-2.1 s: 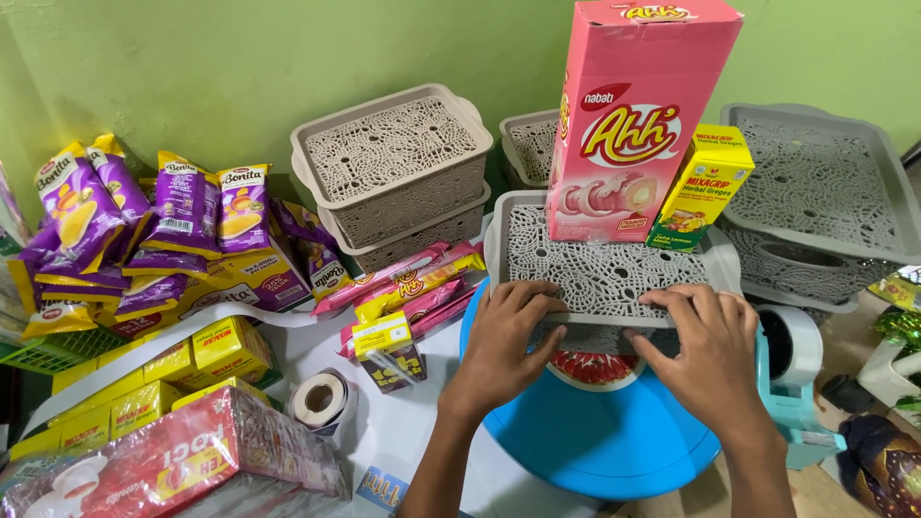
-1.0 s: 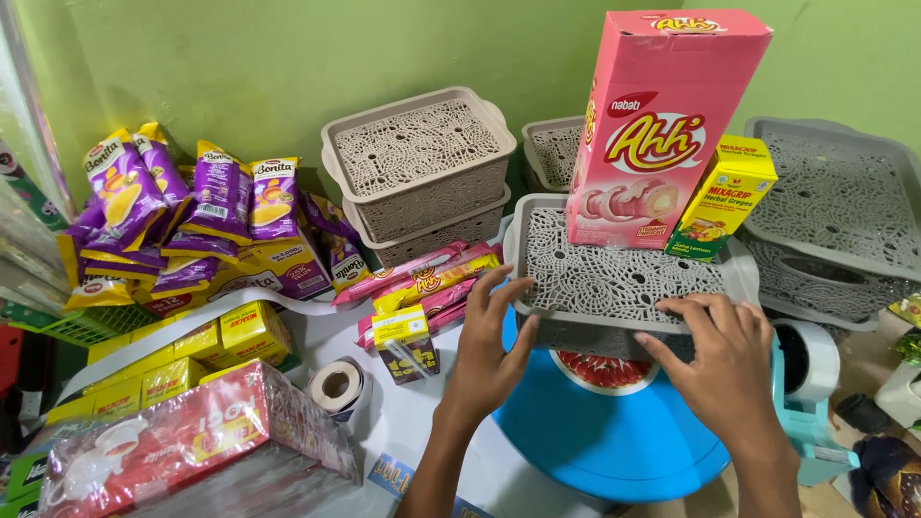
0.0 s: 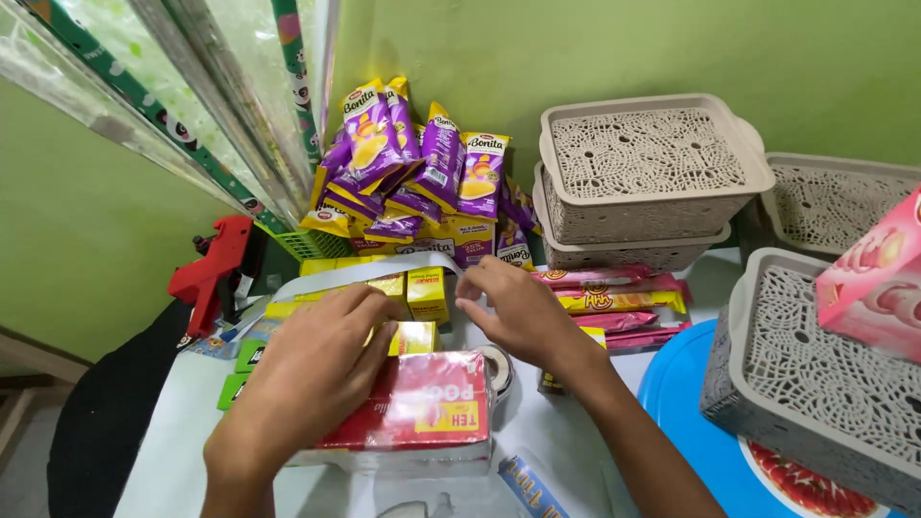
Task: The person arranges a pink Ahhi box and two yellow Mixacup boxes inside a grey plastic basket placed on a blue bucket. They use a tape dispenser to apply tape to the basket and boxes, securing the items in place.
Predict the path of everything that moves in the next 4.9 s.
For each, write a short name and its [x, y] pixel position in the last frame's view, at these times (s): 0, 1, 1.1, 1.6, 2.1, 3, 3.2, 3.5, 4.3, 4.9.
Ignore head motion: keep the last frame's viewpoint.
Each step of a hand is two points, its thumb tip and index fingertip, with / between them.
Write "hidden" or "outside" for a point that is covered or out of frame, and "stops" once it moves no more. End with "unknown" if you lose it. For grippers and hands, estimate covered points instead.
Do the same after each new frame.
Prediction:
yellow Mixagrip box: [426, 292] [453, 260] [474, 251] [849, 319] [828, 278] [823, 246] [826, 247] [826, 245] [835, 255] [850, 258]
left hand: [397, 324]/[403, 318] [389, 316]/[376, 348] [384, 314]/[374, 334] outside/[811, 479] [794, 338]/[756, 229] [809, 315]/[765, 235] [809, 313]/[757, 243] [803, 312]/[750, 243] [736, 310]/[758, 242] [738, 312]/[750, 267]
right hand: [459, 304]/[464, 304] [444, 275]/[461, 232] [465, 266]/[480, 219] [810, 310]/[844, 239] outside outside outside outside outside outside

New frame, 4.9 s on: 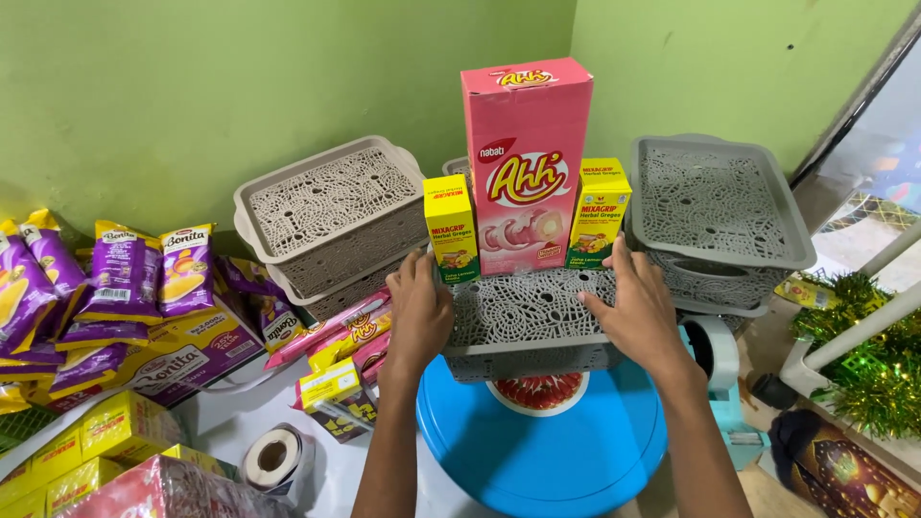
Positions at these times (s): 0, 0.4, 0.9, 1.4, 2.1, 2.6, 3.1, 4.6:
left hand: [442, 292]/[437, 255] [439, 299]/[430, 270] [428, 308]/[437, 301] [448, 315]/[438, 333] [457, 333]/[474, 317] [448, 339]/[475, 314] [445, 335]/[470, 312] [497, 355]/[489, 329]
right hand: [581, 292]/[618, 238] [612, 282]/[629, 245] [607, 312]/[601, 297] [603, 316]/[615, 328] [585, 329]/[592, 323] [585, 326]/[595, 326] [585, 330]/[596, 327] [589, 332]/[591, 309]

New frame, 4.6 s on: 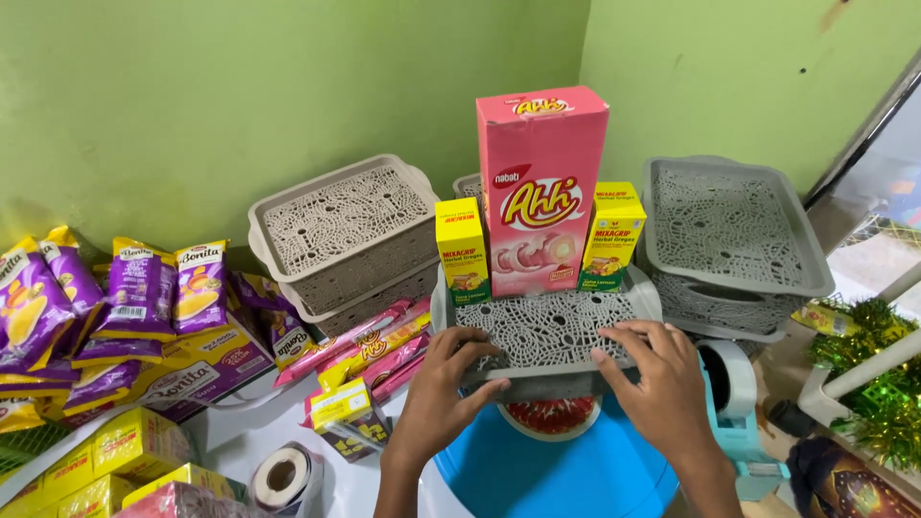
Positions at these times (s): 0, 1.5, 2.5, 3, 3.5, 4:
left hand: [507, 381]/[500, 353] [486, 359]/[496, 348] [484, 363]/[479, 361] [455, 384]/[464, 360] [454, 368]/[447, 376] [445, 366]/[457, 399]
right hand: [600, 357]/[602, 333] [597, 343]/[604, 336] [616, 343]/[613, 343] [681, 353]/[689, 351] [662, 361]/[681, 368] [673, 344]/[659, 374]

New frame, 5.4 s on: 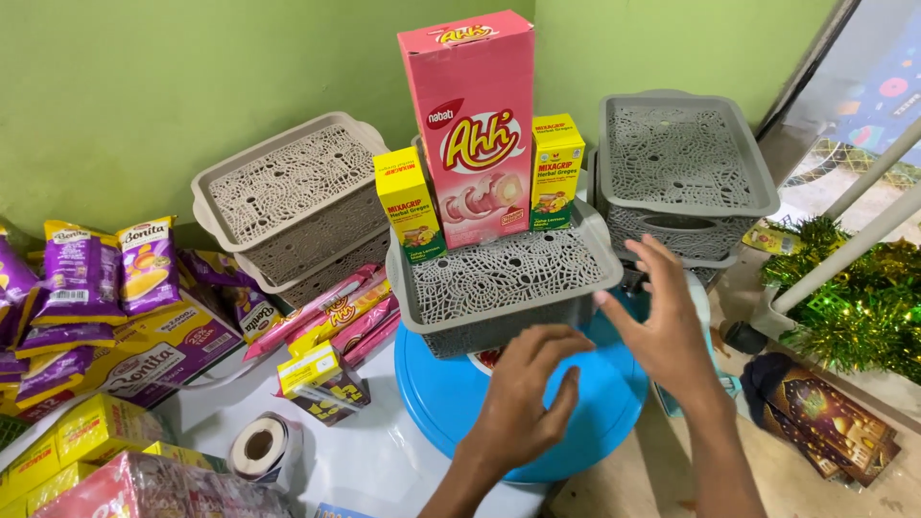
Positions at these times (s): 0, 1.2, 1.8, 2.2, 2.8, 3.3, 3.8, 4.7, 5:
left hand: [578, 369]/[590, 346] [718, 400]/[705, 341] [719, 401]/[716, 331] [717, 398]/[719, 321] [713, 395]/[714, 326] [712, 395]/[711, 328] [706, 393]/[711, 329] [708, 394]/[707, 319] [703, 392]/[709, 319]
right hand: [602, 297]/[627, 243] [713, 360]/[722, 320] [725, 354]/[750, 314] [726, 372]/[769, 334] [720, 396]/[748, 380] [722, 393]/[734, 393] [726, 376]/[701, 416] [729, 377]/[711, 404] [724, 386]/[701, 410]

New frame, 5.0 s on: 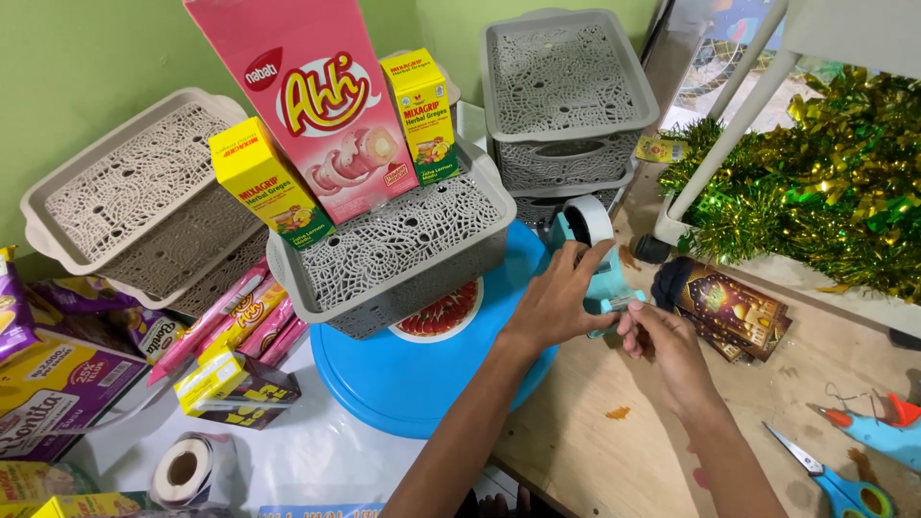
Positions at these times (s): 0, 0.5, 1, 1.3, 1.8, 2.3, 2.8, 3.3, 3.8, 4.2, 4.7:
grey lace-pattern plastic basket with lid: [394, 246] [394, 246] [394, 246] [394, 246] [394, 246] [394, 246] [408, 243] [410, 236] [393, 242] [374, 237] [366, 245]
tall pink Ahh' box: [315, 99] [315, 99] [315, 99] [315, 99] [315, 99] [315, 99] [345, 88] [361, 77] [355, 77] [342, 79] [357, 80]
yellow Mixagrip box: [422, 117] [422, 117] [422, 117] [422, 117] [422, 117] [422, 117] [448, 122] [463, 125] [459, 131] [444, 144] [448, 164]
yellow Mixagrip box: [271, 184] [271, 184] [271, 184] [271, 184] [271, 184] [271, 184] [290, 167] [304, 148] [295, 141] [283, 137] [294, 127]
round blue turntable: [435, 325] [435, 325] [435, 325] [435, 325] [435, 325] [435, 325] [435, 332] [437, 326] [423, 336] [423, 335] [414, 337]
left hand: [615, 313]/[610, 243] [617, 315]/[612, 243] [617, 316]/[610, 244] [617, 316]/[610, 244] [617, 317]/[612, 244] [613, 352]/[603, 284] [511, 394]/[494, 333] [484, 403]/[460, 321] [454, 343]/[437, 314] [448, 313]/[436, 274] [440, 323]/[405, 300]
right hand: [635, 303]/[619, 329] [635, 309]/[619, 334] [636, 310]/[620, 334] [634, 309]/[619, 334] [627, 316]/[617, 340] [647, 309]/[629, 338] [532, 259]/[526, 272] [527, 250]/[543, 205] [484, 290]/[490, 237] [466, 314]/[458, 260] [475, 301]/[475, 247]

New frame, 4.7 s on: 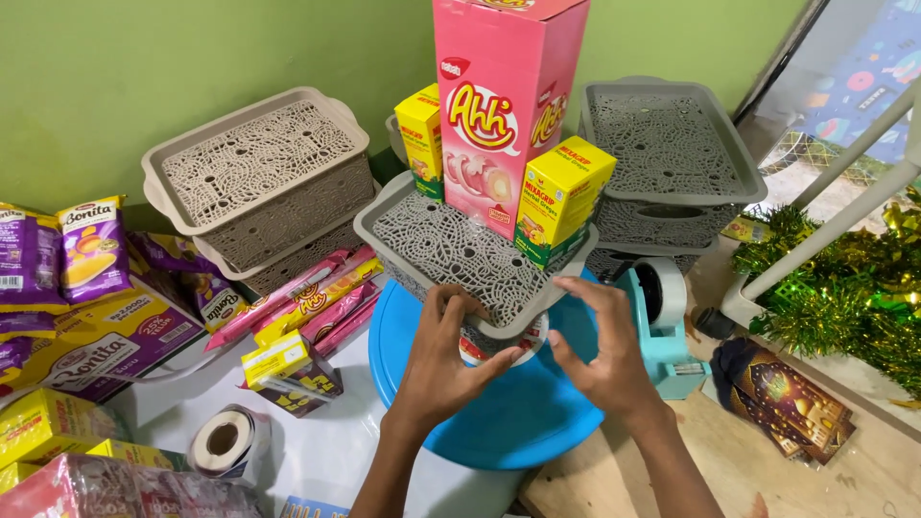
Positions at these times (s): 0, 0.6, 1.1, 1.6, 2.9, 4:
grey lace-pattern plastic basket with lid: [468, 259] [501, 249] [503, 240] [493, 257] [493, 280] [507, 287]
tall pink Ahh' box: [498, 111] [573, 114] [575, 104] [575, 114] [550, 155] [542, 165]
yellow Mixagrip box: [561, 200] [584, 230] [568, 231] [531, 258] [617, 175] [618, 215]
yellow Mixagrip box: [422, 140] [496, 129] [506, 121] [520, 128] [456, 262] [436, 243]
left hand: [519, 347]/[483, 319] [480, 340]/[463, 309] [478, 333]/[497, 305] [447, 306]/[444, 305] [452, 325]/[433, 308] [453, 311]/[417, 266]
right hand: [551, 334]/[561, 282] [607, 290]/[638, 270] [601, 305]/[627, 268] [553, 355]/[559, 324] [540, 333]/[566, 278] [565, 301]/[631, 263]

